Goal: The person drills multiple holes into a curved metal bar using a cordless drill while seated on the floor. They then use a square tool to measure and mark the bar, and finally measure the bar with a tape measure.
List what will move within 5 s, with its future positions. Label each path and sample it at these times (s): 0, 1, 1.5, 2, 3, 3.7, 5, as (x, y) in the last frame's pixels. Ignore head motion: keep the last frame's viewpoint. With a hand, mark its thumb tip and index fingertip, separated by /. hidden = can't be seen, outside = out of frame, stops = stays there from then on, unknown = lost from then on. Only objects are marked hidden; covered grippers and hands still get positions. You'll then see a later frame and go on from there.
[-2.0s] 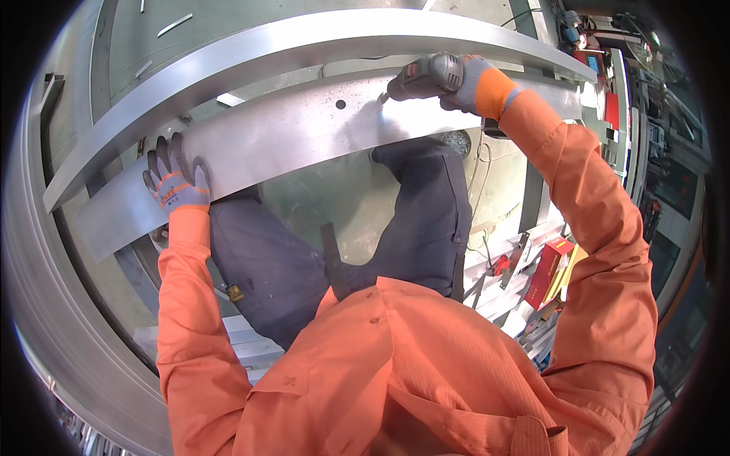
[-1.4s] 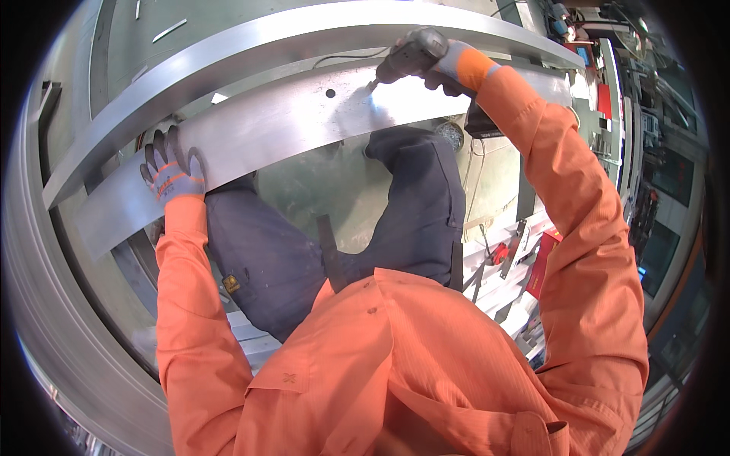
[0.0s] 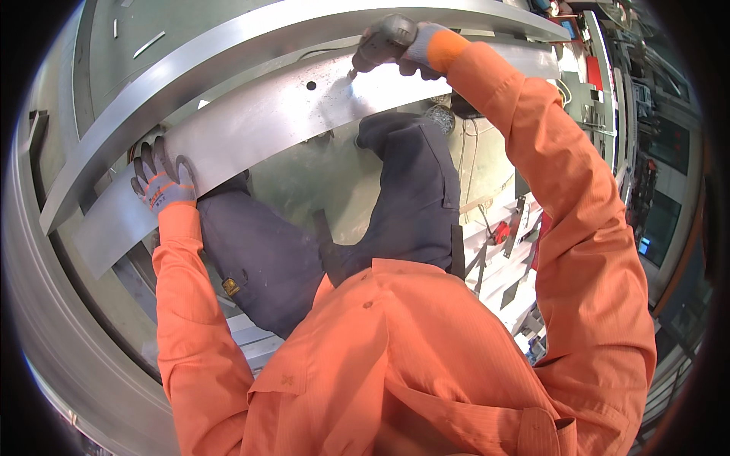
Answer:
cordless drill: (389, 42) (410, 58) (407, 54) (416, 54) (436, 57) (422, 71) (443, 59)
wide aluminum bar with drilled holes: (297, 104) (288, 108) (290, 106) (292, 100) (299, 98) (308, 117) (310, 122)
right hand: (401, 65)/(401, 60) (410, 81)/(412, 71) (409, 76)/(412, 67) (420, 82)/(411, 58) (430, 85)/(421, 58) (437, 89)/(410, 75) (462, 76)/(443, 64)

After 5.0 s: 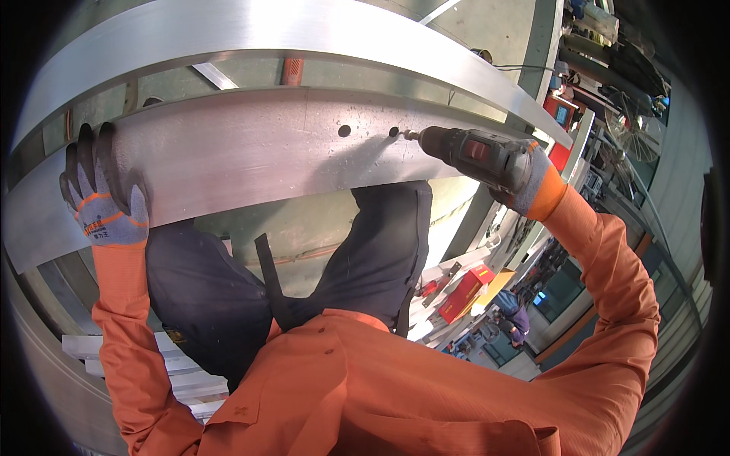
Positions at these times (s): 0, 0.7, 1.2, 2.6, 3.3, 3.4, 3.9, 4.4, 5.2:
cordless drill: (481, 155) (437, 178) (418, 171) (442, 136) (457, 152) (431, 126) (428, 125) (452, 140) (447, 129)
wide aluminum bar with drilled holes: (302, 142) (296, 125) (292, 100) (500, 444) (500, 444) (500, 444) (500, 444) (309, 119) (305, 121)
left hand: (128, 173)/(107, 119) (135, 161)/(110, 116) (134, 140)/(112, 97) unknown
right hand: (489, 184)/(478, 160) (440, 203)/(449, 183) (429, 199)/(428, 184) (440, 171)/(437, 163) (440, 168)/(434, 159) (425, 161)/(430, 144) (440, 169)/(438, 165) (441, 164)/(439, 158) (442, 158)/(441, 149)

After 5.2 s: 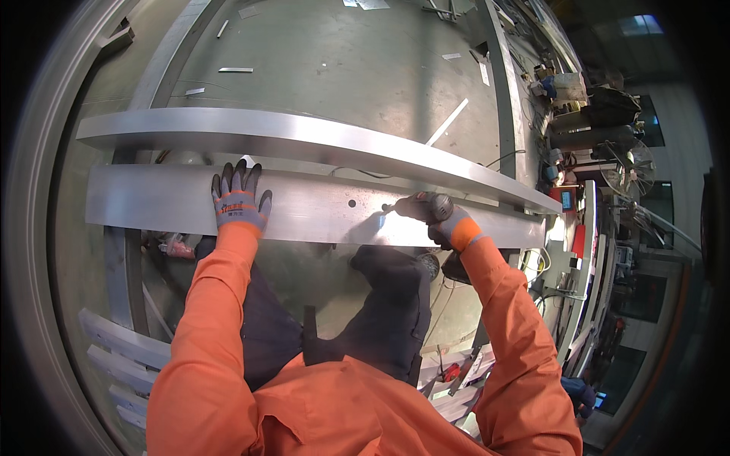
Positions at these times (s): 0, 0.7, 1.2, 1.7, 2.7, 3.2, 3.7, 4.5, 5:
cordless drill: (429, 210) (441, 218) (434, 208) (432, 206) (430, 207) (474, 241) (469, 361) (439, 380) (433, 369)
wide aluminum bar with drilled holes: (334, 211) (339, 210) (335, 210) (337, 208) (339, 203) (339, 211) (344, 210) (370, 209) (359, 234)
right hand: (429, 231)/(429, 227) (429, 228)/(426, 214) (432, 230)/(432, 223) (431, 228)/(431, 224) (427, 235)/(429, 234) (460, 250)/(458, 237) (452, 367)/(458, 350) (424, 388)/(429, 378) (417, 377)/(421, 367)

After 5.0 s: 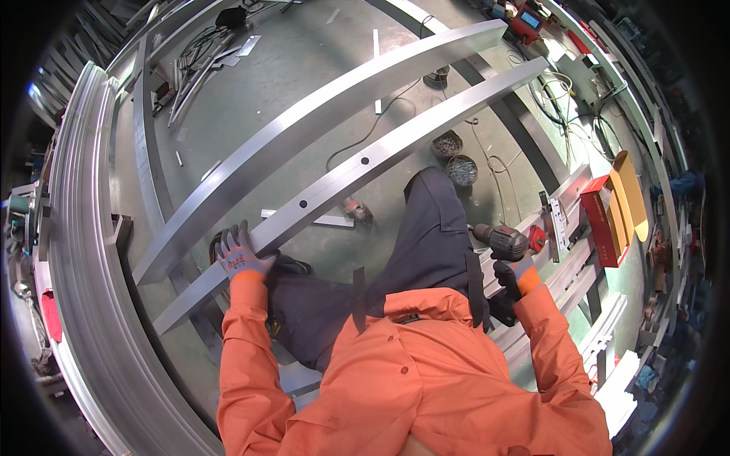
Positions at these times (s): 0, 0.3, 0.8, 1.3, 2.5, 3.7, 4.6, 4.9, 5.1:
cordless drill: (504, 243) (504, 243) (507, 218) (504, 220) (367, 163) (338, 167) (368, 180) (362, 172) (363, 173)
wide aluminum bar with drilled holes: (333, 186) (342, 194) (366, 178) (357, 173) (299, 207) (293, 212) (280, 218) stops
left hand: (272, 258)/(243, 222) (277, 271)/(247, 233) (282, 281)/(262, 242) (282, 273)/(268, 237) (251, 231)/(234, 220) stops
right hand: (494, 261)/(492, 250) (494, 262)/(495, 251) (497, 229)/(497, 228) (495, 232)/(495, 230) (381, 185)/(363, 177) (353, 178)/(330, 176) (374, 198)/(373, 189) (369, 182)/(365, 175) (371, 184)/(365, 176)

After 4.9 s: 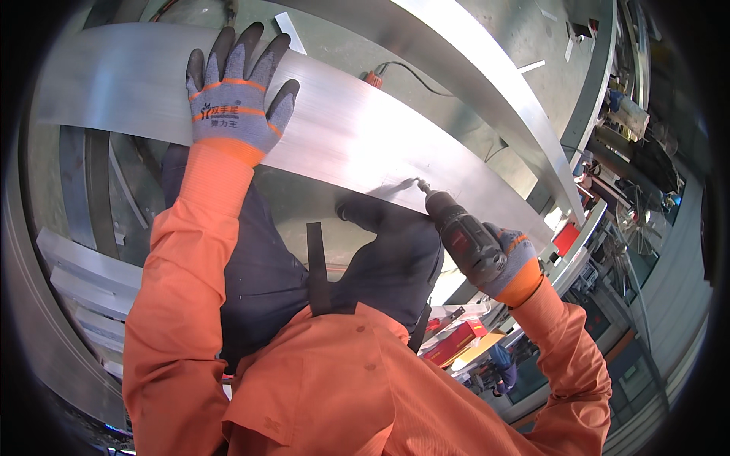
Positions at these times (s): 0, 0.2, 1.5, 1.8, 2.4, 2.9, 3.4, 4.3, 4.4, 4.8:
cordless drill: (470, 242) (469, 242) (476, 232) (480, 227) (465, 208) (461, 198) (456, 199) (456, 197) (460, 187) (461, 188)
wide aluminum bar with drilled holes: (348, 131) (345, 130) (347, 130) (347, 129) (360, 133) (367, 133) stops
right hand: (466, 265)/(465, 242) (464, 266)/(464, 241) (472, 255)/(467, 239) (471, 248)/(472, 235) (461, 227)/(462, 202) (462, 221)/(468, 197) (458, 221)/(465, 206) (455, 221)/(464, 203) (457, 218)/(465, 200) (459, 215)/(470, 200)

